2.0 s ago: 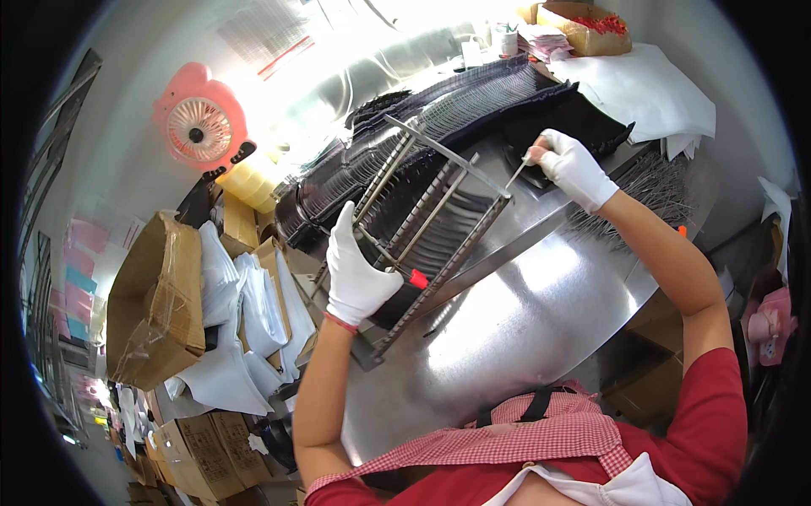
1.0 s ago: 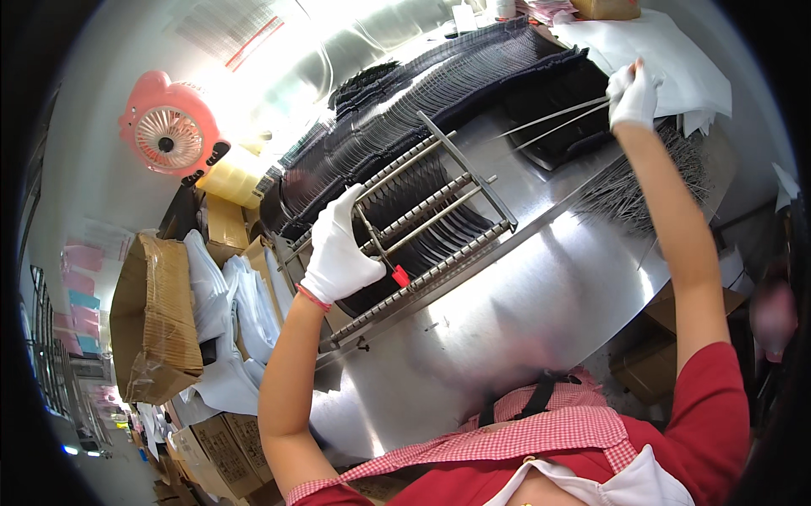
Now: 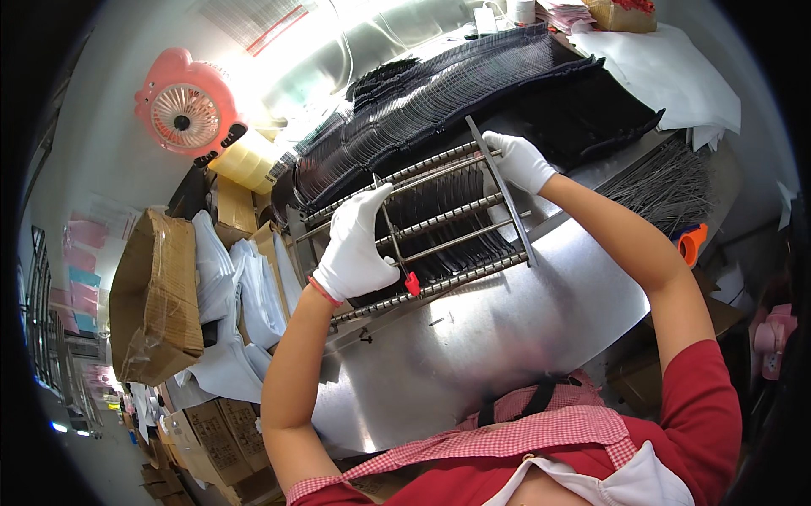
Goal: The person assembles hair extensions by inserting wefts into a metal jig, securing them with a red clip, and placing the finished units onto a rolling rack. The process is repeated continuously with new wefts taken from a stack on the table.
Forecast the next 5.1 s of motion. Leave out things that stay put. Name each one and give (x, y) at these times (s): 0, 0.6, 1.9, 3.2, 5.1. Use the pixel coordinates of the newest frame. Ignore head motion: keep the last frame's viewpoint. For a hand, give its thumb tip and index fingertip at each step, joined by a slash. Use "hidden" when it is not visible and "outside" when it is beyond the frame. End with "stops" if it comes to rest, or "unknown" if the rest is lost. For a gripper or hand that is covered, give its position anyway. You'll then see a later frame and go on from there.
slotted metal jig with red clip: (421, 225) (422, 216) (567, 227) (564, 393) hidden
batch of curved black pieces: (424, 228) (429, 214) (441, 269) (482, 187) hidden
left hand: (389, 258)/(389, 186) (383, 242)/(381, 173) (557, 262)/(479, 178) (517, 222)/(497, 181) (589, 412)/(599, 414)
right hand: (485, 153)/(481, 149) (517, 223)/(517, 229) (662, 308)/(679, 296) (588, 439)/(613, 381) outside

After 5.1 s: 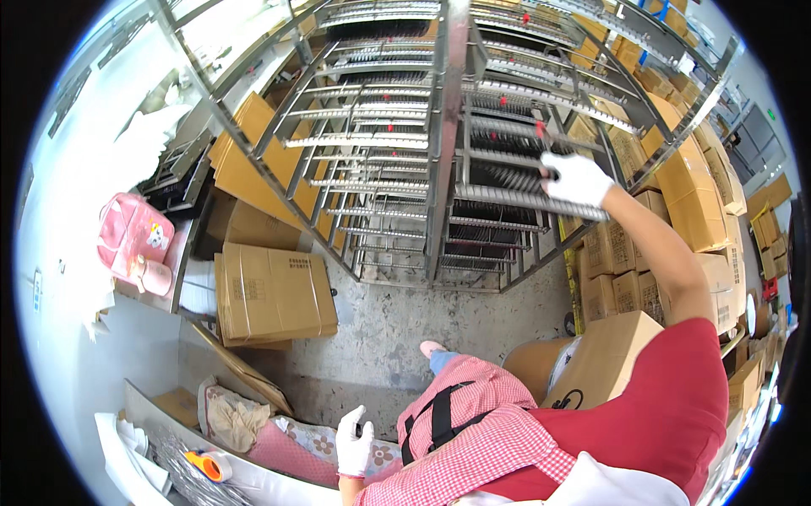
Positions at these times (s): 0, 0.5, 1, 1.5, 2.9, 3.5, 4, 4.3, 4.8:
slotted metal jig with red clip: (522, 162) (277, 392) hidden hidden outside outside outside outside outside
batch of curved black pieces: (509, 167) (290, 364) hidden hidden outside outside outside outside outside
left hand: (369, 425)/(361, 409) outside/(298, 479) unknown
right hand: (544, 185)/(550, 176) (362, 432)/(358, 415) unknown

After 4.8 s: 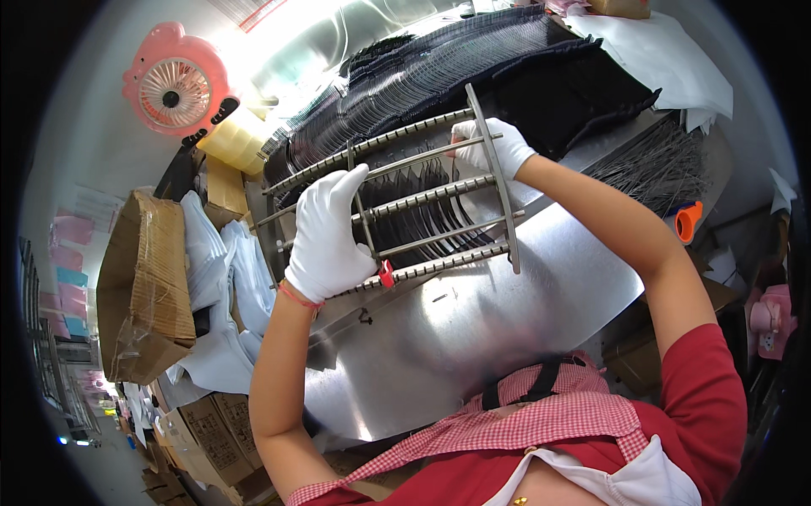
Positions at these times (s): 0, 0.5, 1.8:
slotted metal jig with red clip: (403, 205) (409, 194) (514, 288)
batch of curved black pieces: (408, 213) (410, 204) (389, 214)
left hand: (354, 237)/(364, 168) (356, 212)/(357, 138) (524, 313)/(506, 271)
right hand: (454, 155)/(462, 152) (503, 206)/(507, 206) (575, 288)/(577, 288)

